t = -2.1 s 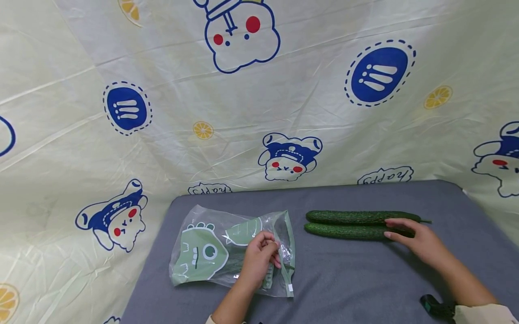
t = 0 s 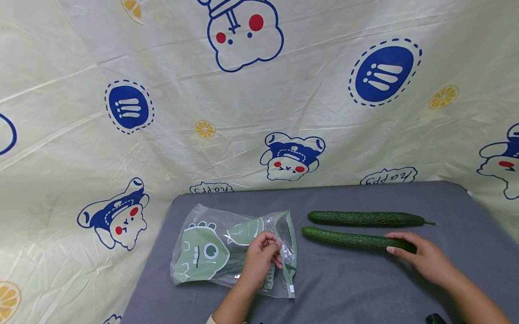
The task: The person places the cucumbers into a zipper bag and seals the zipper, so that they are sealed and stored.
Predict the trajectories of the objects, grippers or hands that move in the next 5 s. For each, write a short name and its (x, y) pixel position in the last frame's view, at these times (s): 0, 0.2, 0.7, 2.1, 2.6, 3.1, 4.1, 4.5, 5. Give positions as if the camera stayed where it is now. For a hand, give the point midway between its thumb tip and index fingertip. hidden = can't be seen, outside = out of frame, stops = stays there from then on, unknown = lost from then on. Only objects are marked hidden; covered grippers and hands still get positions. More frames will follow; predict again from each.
long green cucumber: (359, 241) (358, 242) (348, 245) (316, 252) (307, 250) (296, 249) (273, 249) (263, 249) (264, 249)
right hand: (391, 238) (390, 239) (381, 242) (352, 245) (344, 244) (333, 242) (310, 244) (301, 245) (306, 247)

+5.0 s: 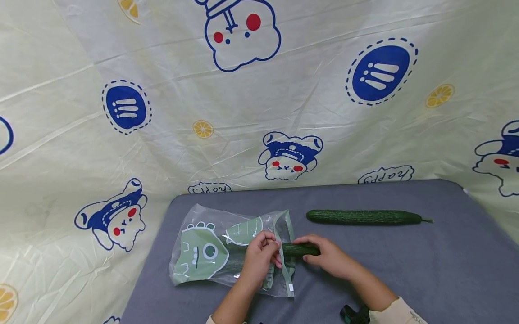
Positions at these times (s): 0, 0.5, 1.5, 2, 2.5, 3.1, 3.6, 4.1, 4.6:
long green cucumber: (263, 248) (261, 248) (250, 247) (247, 247) (243, 247) (242, 247) (241, 247) (240, 247) (236, 247)
right hand: (304, 246) (302, 243) (290, 240) (290, 237) (283, 239) (284, 241) (285, 242) stops

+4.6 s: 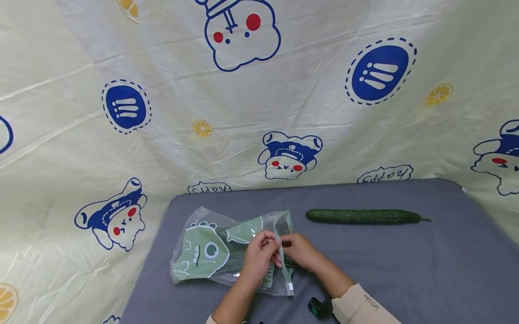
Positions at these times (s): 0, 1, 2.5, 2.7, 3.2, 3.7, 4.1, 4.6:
right hand: (282, 245) (300, 227) (360, 203) (369, 201) (384, 202) (390, 208) (393, 215) (396, 218)

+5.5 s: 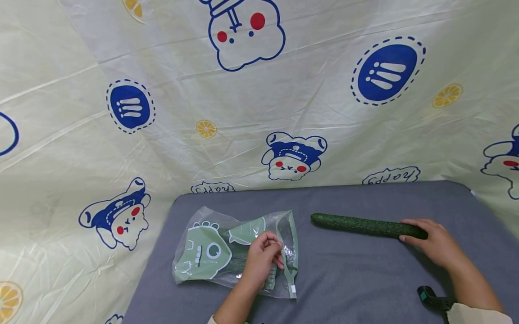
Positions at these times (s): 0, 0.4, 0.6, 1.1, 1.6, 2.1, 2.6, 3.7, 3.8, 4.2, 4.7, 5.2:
long green cucumber: (369, 227) (370, 225) (369, 225) (365, 225) (359, 225) (347, 239) (335, 241) (304, 239) (300, 239) (289, 238) (275, 234) (272, 233)
right hand: (406, 225) (406, 227) (405, 227) (400, 227) (396, 225) (384, 233) (372, 234) (344, 236) (341, 236) (331, 236) (319, 232) (312, 233)

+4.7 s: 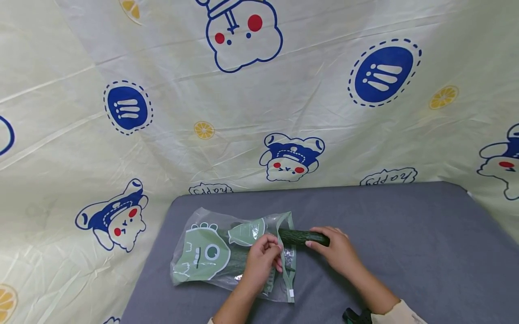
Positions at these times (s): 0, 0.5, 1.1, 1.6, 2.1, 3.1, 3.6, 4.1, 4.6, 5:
long green cucumber: (273, 235) (270, 234) (274, 234) (274, 234) (265, 233) (248, 235) (254, 238) (252, 239) (249, 238) (247, 239)
right hand: (317, 233) (310, 234) (311, 237) (313, 236) (303, 235) (288, 238) (291, 242) stops

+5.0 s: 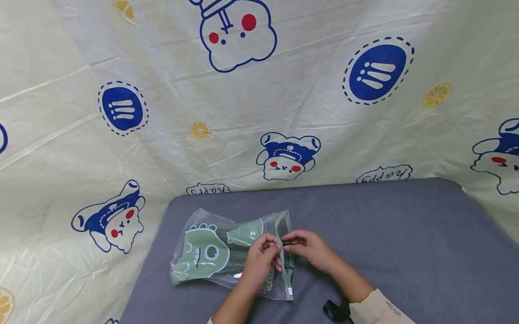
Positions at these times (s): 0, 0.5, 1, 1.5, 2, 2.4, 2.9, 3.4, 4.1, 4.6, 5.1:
clear zipper bag with green print: (232, 253) (232, 252) (232, 251) (232, 248) (236, 244) (258, 238) (278, 219) (285, 217) (296, 206) (293, 202) (289, 199)
long green cucumber: (245, 238) (234, 237) (233, 237) (233, 236) hidden hidden hidden hidden hidden hidden hidden
left hand: (289, 243) (290, 244) (289, 244) (282, 236) (271, 216) (260, 194) (254, 166) (265, 171) (259, 197) (244, 187) (236, 165)
right hand: (292, 241) (286, 241) (286, 240) (297, 232) (301, 219) (300, 212) (314, 197) (329, 166) (345, 140) (351, 141) (357, 142)

